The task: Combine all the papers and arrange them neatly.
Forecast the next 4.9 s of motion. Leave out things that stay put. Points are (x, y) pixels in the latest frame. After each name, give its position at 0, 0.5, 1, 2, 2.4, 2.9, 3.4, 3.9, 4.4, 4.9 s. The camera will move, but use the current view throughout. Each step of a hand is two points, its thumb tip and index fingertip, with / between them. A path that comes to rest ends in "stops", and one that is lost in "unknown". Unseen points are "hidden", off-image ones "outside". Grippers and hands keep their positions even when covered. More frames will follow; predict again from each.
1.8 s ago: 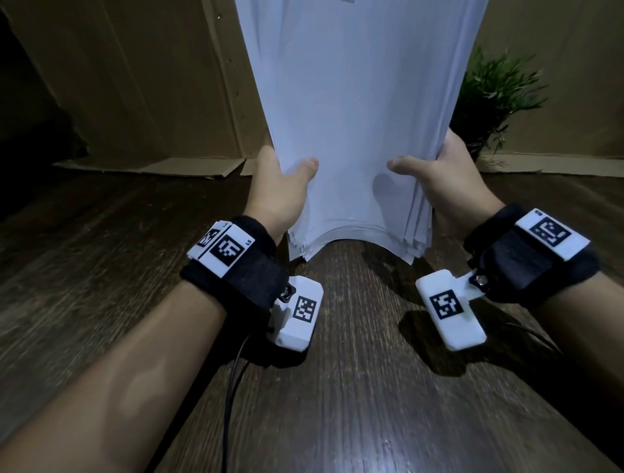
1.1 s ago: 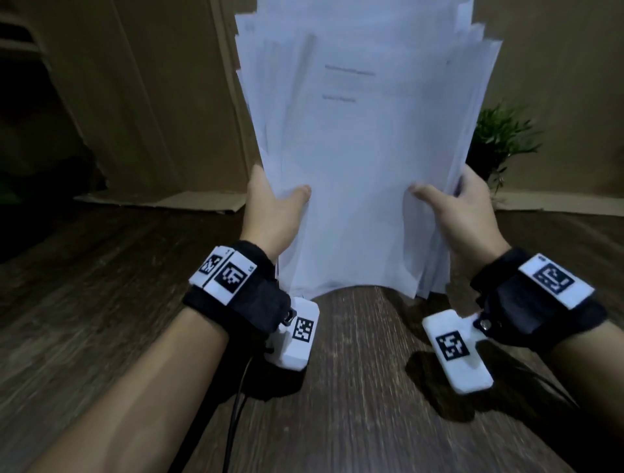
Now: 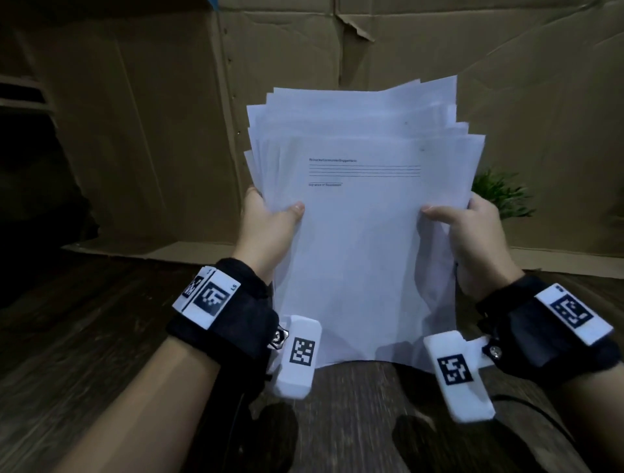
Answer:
stack of white papers: (364, 226) (360, 201) (361, 214) (364, 215) (368, 223) (369, 238) (362, 238) (365, 239) (373, 230) (362, 219)
left hand: (302, 200)/(283, 182) (298, 190)/(279, 158) (306, 192)/(292, 183) (320, 195)/(289, 191) (312, 193)/(292, 177) (323, 198)/(298, 177) (317, 202)/(303, 180) (321, 204)/(307, 186) (330, 209)/(318, 189) (327, 204)/(312, 194)
right hand: (426, 207)/(423, 189) (430, 204)/(436, 171) (430, 191)/(427, 171) (422, 201)/(420, 189) (438, 183)/(466, 143) (361, 139)/(396, 117) (295, 178)/(313, 133) (347, 163)/(383, 134) (385, 166)/(423, 128) (414, 223)/(417, 205)

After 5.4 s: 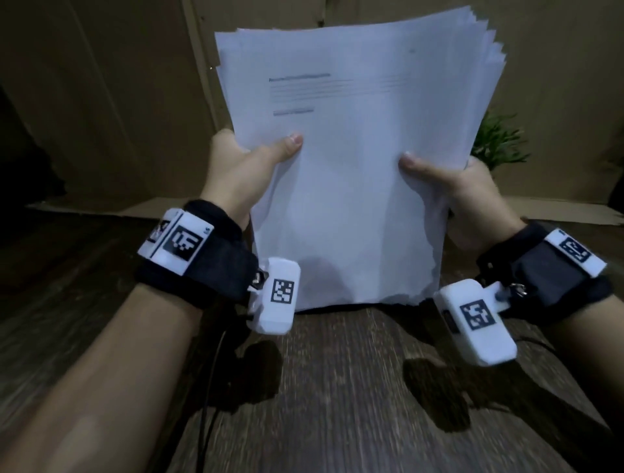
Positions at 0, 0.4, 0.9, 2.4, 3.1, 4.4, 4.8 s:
stack of white papers: (353, 164) (354, 175) (353, 170) (351, 189) (351, 175) (351, 181) (352, 180)
left hand: (303, 138)/(282, 126) (299, 129)/(285, 105) (301, 117)/(271, 81) (284, 113)/(195, 32) (289, 171)/(263, 170) (271, 180)/(275, 158) (300, 175)/(289, 155)
right hand: (406, 165)/(402, 150) (407, 172)/(399, 148) (407, 145)/(415, 116) (417, 140)/(404, 129) (401, 163)/(408, 131) (432, 131)/(417, 125) (440, 135)/(417, 130)

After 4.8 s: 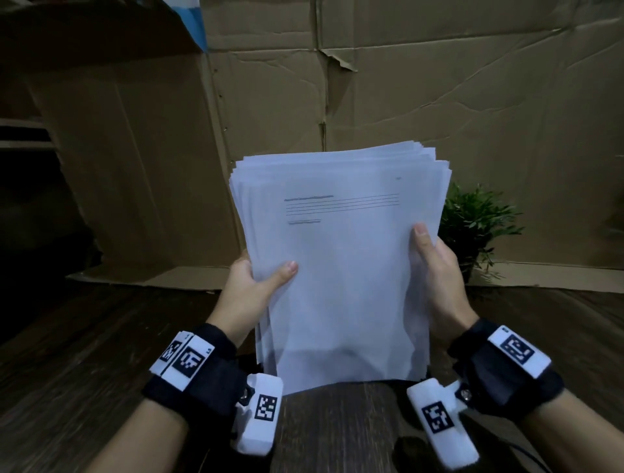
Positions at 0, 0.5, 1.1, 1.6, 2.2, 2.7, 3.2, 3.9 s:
stack of white papers: (342, 265) (343, 262) (356, 263) (348, 251) (340, 265) (341, 271) (349, 244) (383, 201)
left hand: (294, 264)/(287, 244) (298, 217)/(266, 197) (303, 206)/(276, 184) (309, 209)/(269, 186) (304, 307)/(302, 281) (299, 269)/(299, 272) (308, 290)/(312, 255) (322, 262)/(342, 264)
right hand: (418, 227)/(401, 219) (399, 226)/(392, 207) (416, 235)/(416, 193) (400, 236)/(399, 216) (380, 297)/(377, 278) (392, 293)/(376, 284) (401, 279)/(385, 250) (412, 226)/(408, 209)

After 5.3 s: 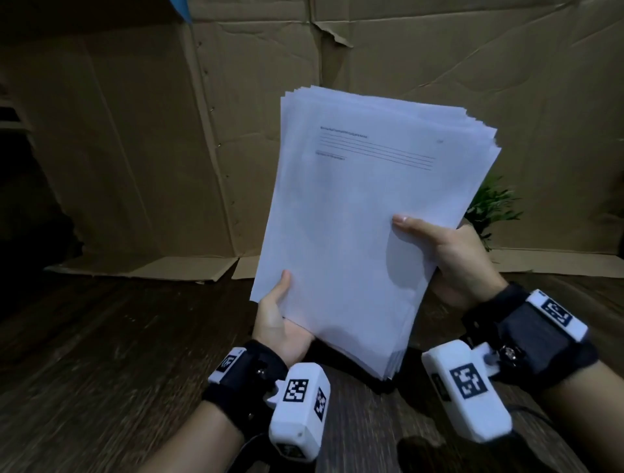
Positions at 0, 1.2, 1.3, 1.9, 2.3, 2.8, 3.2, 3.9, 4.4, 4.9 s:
stack of white papers: (363, 224) (360, 222) (358, 227) (356, 254) (366, 222) (358, 239) (353, 210) (341, 242) stops
left hand: (297, 268)/(320, 266) (317, 249)/(296, 216) (312, 247)/(297, 216) (307, 257)/(289, 211) (318, 275)/(313, 256) (307, 279)/(297, 251) (290, 234)/(268, 208) (297, 233)/(271, 209) (303, 247)/(291, 227) (306, 248)/(296, 229)
right hand: (398, 222)/(396, 207) (408, 213)/(398, 187) (406, 215)/(398, 191) (414, 218)/(412, 199) (429, 201)/(426, 182) (408, 226)/(416, 203) (404, 223)/(410, 195) (393, 231)/(406, 215) (392, 222)/(430, 190) (269, 183)/(281, 103)

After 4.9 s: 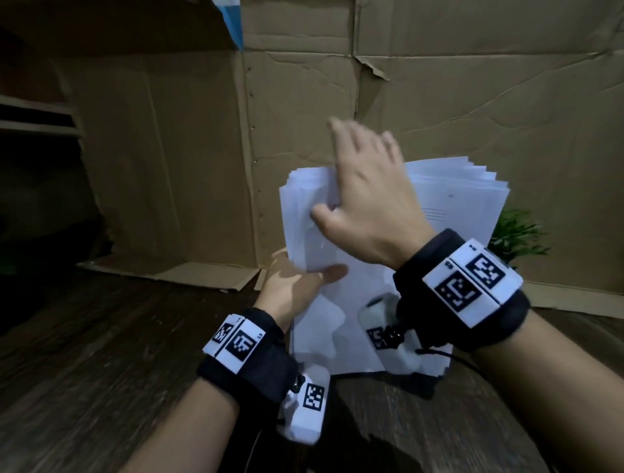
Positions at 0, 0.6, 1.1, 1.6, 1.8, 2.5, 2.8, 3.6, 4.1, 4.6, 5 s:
left hand: (344, 268)/(333, 249) (345, 268)/(332, 250) (347, 266)/(331, 250) (342, 264)/(333, 253) (339, 258)/(330, 245) (346, 267)/(337, 252) (347, 268)/(340, 254) (348, 267)/(332, 253) (346, 264)/(337, 252) (340, 265)/(330, 249) (342, 250)/(312, 240)
right hand: (321, 205)/(335, 133) (405, 204)/(424, 183) (406, 211)/(427, 184) (309, 225)/(318, 194) (329, 227)/(318, 176) (411, 221)/(439, 179) (414, 221)/(446, 180) (297, 210)/(298, 176) (422, 228)/(431, 196) (422, 261)/(422, 253) (425, 259)/(422, 243)

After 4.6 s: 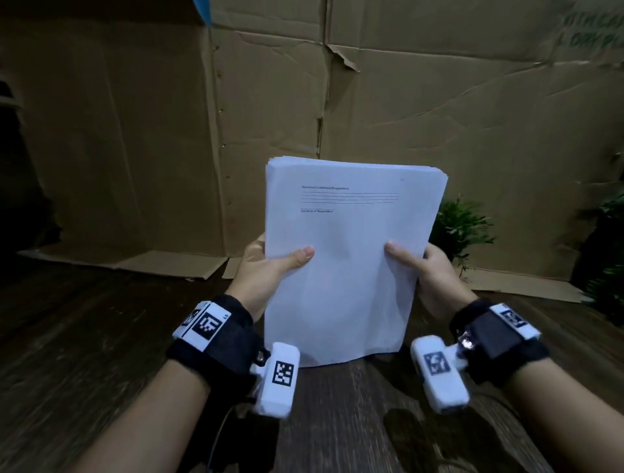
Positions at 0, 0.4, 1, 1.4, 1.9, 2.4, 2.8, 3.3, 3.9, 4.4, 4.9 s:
stack of white papers: (343, 258) (340, 257) (337, 258) (338, 261) (341, 249) (359, 249) (361, 257) (350, 257) (340, 272) (339, 273) (344, 257)
left hand: (310, 250)/(300, 235) (312, 235)/(283, 226) (299, 247)/(284, 234) (302, 260)/(282, 243) (304, 266)/(302, 255) (303, 255)/(286, 221) (320, 255)/(307, 235) (291, 245)/(274, 243) (292, 269)/(290, 255) (286, 303)/(284, 287) (284, 289)/(281, 285)
right hand: (386, 246)/(386, 240) (389, 246)/(387, 231) (378, 261)/(380, 246) (379, 274)/(375, 260) (391, 244)/(384, 227) (388, 220)/(399, 209) (398, 218)/(407, 192) (401, 252)/(404, 242) (392, 278)/(391, 266) (384, 301)/(386, 287) (390, 286)/(390, 270)

